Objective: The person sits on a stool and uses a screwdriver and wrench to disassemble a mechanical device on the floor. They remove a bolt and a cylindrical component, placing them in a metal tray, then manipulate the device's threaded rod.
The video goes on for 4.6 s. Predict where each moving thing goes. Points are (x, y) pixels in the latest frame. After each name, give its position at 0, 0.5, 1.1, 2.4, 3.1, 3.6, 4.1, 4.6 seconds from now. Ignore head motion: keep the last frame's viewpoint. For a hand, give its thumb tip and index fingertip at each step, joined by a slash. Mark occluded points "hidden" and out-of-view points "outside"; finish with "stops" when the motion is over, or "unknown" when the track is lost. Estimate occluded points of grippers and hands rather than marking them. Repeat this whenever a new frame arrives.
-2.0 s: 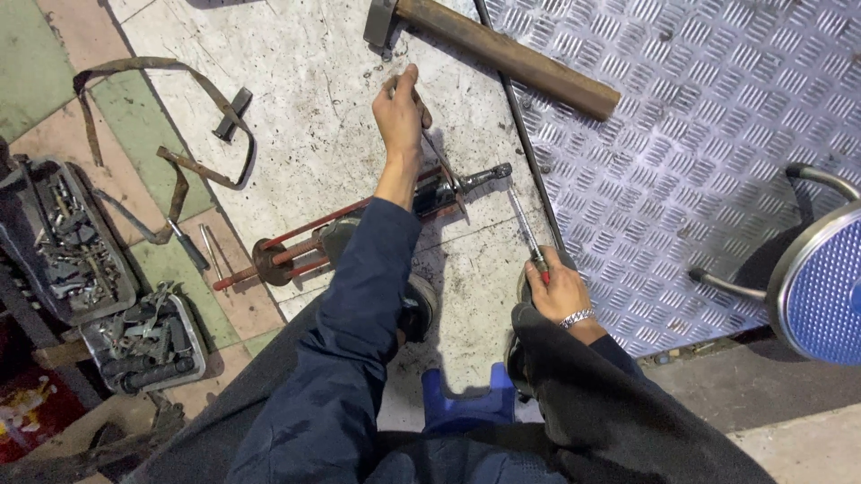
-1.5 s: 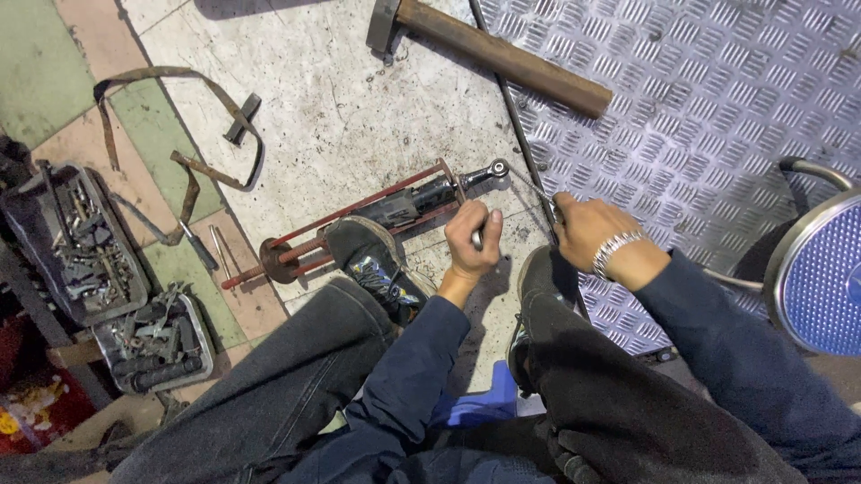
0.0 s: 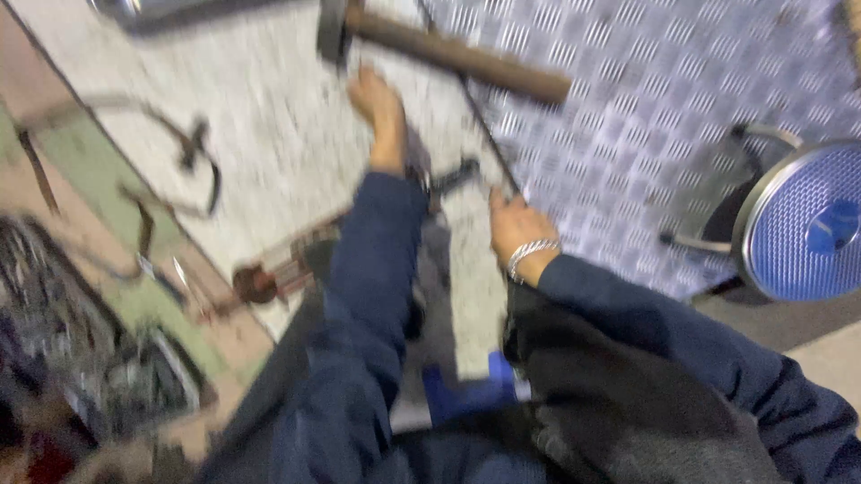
steel combination wrench: (408, 141) (400, 148) (428, 214) (451, 234) (435, 188) (376, 128) (385, 134) (429, 223)
red-handled screwdriver: hidden (494, 210) (490, 204) (488, 203) (479, 182) (478, 185) stops
left hand: (371, 82)/(378, 97) (349, 73)/(368, 93) (399, 219)/(424, 231) (497, 288)/(482, 294) (449, 181)/(445, 202) (346, 77)/(345, 93) (381, 107)/(381, 128) (448, 241)/(442, 239)
right hand: (512, 239)/(500, 198) (500, 235)/(503, 208) (501, 234)/(497, 204) (496, 233)/(497, 207) (482, 211)/(488, 193) (477, 212)/(486, 198) (471, 207)/(483, 195) (470, 206)/(483, 196)

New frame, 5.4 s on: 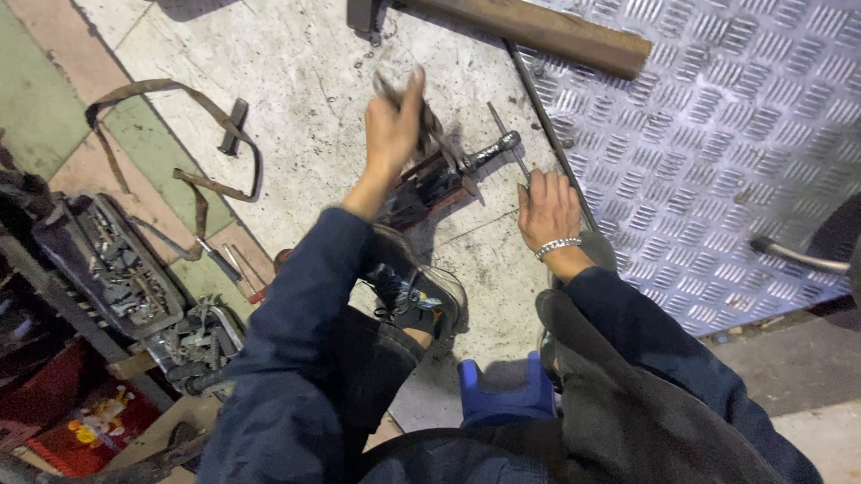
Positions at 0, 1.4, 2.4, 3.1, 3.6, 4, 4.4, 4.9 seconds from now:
steel combination wrench: (424, 124) hidden (347, 211) (348, 208) (346, 211) (353, 213) (356, 202) (442, 167)
red-handled screwdriver: (522, 164) (533, 217) stops
black eyelet end mount: (495, 149) (495, 149) (501, 145) (497, 145) (503, 143) (502, 143) (502, 145) (509, 138)
right hand: (519, 186)/(534, 175) (527, 211)/(553, 235) (508, 108)/(529, 122) (517, 143)/(508, 129) (527, 146)/(514, 127) (517, 145)/(513, 129) (511, 145)/(512, 128) (508, 142)/(506, 131)

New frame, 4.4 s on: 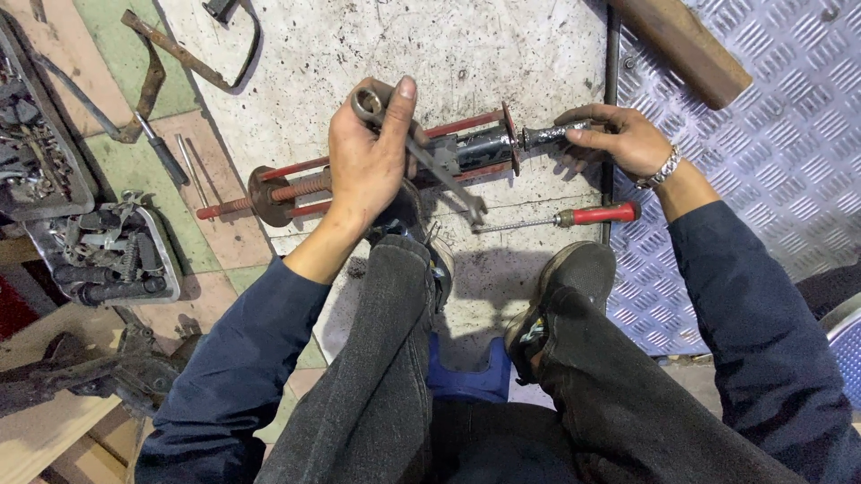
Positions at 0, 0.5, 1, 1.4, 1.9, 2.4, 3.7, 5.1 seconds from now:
steel combination wrench: (420, 156) (527, 146) (524, 156) (518, 133) (489, 76) (494, 38) (488, 72) (497, 58)
black eyelet end mount: (557, 133) (571, 129) (554, 135) (536, 141) (531, 150) (523, 151) (528, 151) (530, 150)
left hand: (410, 87)/(406, 115) (567, 138)/(539, 126) (565, 159)/(545, 140) (561, 135)/(537, 132) (503, 2)/(476, 33) outside outside/(473, 29) outside
right hand: (569, 137)/(567, 117) (567, 133)/(563, 118) (545, 152)/(555, 124) (524, 145)/(551, 145) (544, 136)/(545, 142) (529, 145)/(540, 138) (545, 131)/(544, 139) (552, 124)/(545, 136)

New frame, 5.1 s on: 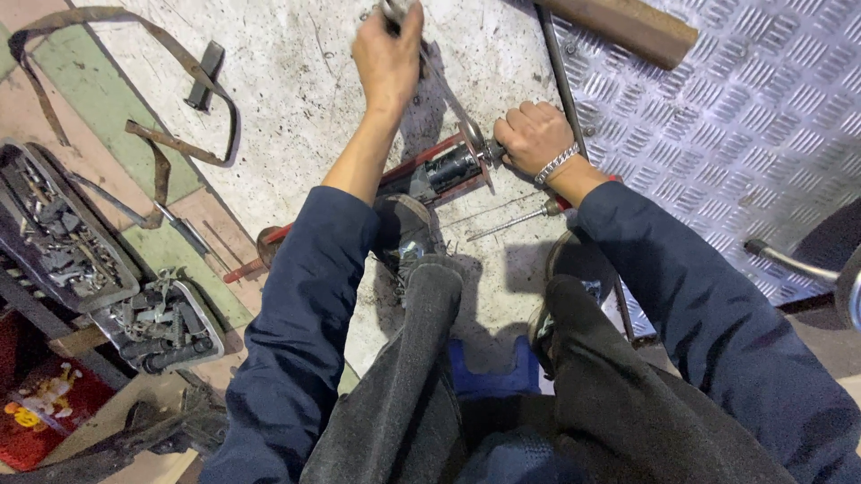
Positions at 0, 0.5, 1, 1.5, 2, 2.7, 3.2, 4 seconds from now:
steel combination wrench: (439, 78) (473, 189) (440, 90) (487, 160) (439, 89) stops
black eyelet end mount: (499, 151) (496, 152) (498, 149) (504, 142) (512, 144) (518, 146) (508, 154) (518, 147)
left hand: (420, 8)/(417, 25) (495, 182)/(483, 184) (430, 29)/(423, 59) (506, 152)/(492, 145) (444, 46)/(431, 69) (441, 39)/(438, 60) (435, 40)/(425, 56) (434, 36)/(433, 57)
right hand: (515, 121)/(511, 134) (505, 125)/(507, 134) (514, 122)/(513, 134) (512, 156)/(527, 150) (513, 161)/(520, 139) (523, 157)/(509, 134) (515, 147)/(510, 128) (522, 139)/(518, 133)

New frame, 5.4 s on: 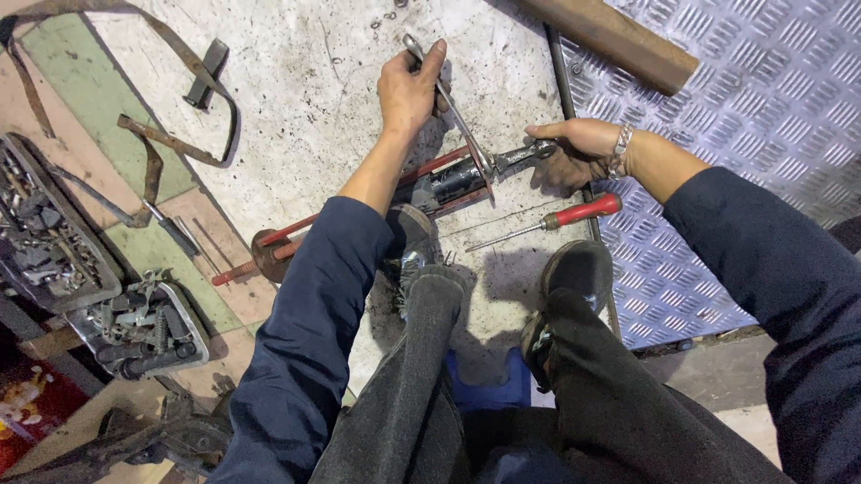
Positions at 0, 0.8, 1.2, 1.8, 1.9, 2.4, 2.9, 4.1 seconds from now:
right hand: (526, 128)/(536, 169) (532, 141)/(542, 163) (527, 148)/(544, 143) (529, 134)/(556, 175) (534, 149)/(554, 153) (531, 145)/(547, 169) (531, 138)/(545, 158) (548, 150)/(544, 134)

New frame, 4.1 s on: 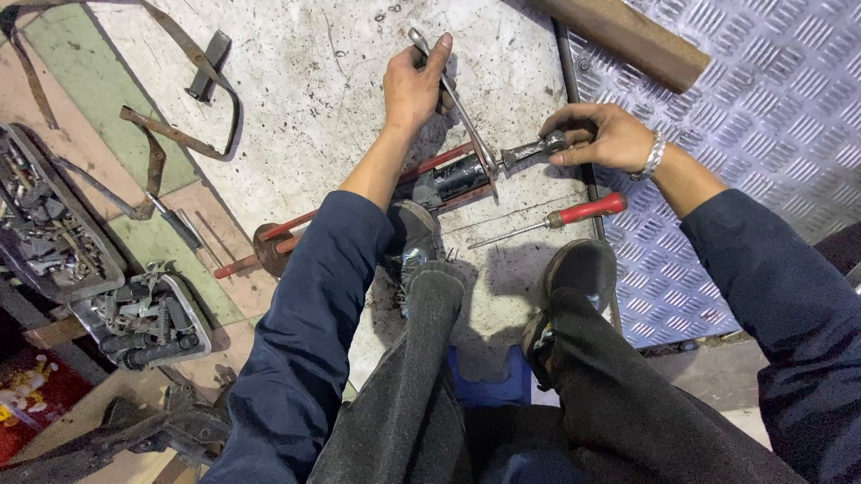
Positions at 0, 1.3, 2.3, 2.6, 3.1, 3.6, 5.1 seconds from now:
steel combination wrench: (453, 94) (467, 84) (363, 108) (357, 116) (347, 129) stops
black eyelet end mount: (535, 149) (527, 173) (432, 68) (393, 26) stops
wooden-handled sledgehammer: (597, 19) (597, 19) (597, 19) outside (702, 39) (683, 58) (683, 58)
large shiny metal tray: hidden hidden outside outside outside (283, 9) (283, 9)
left hand: (447, 38)/(445, 60) (473, 26)/(477, 50) (369, 70)/(341, 56) outside (342, 14)/outside (347, 127)/(323, 95) (345, 166)/(345, 163)
right hand: (549, 148)/(546, 132) (547, 184)/(537, 159) unknown

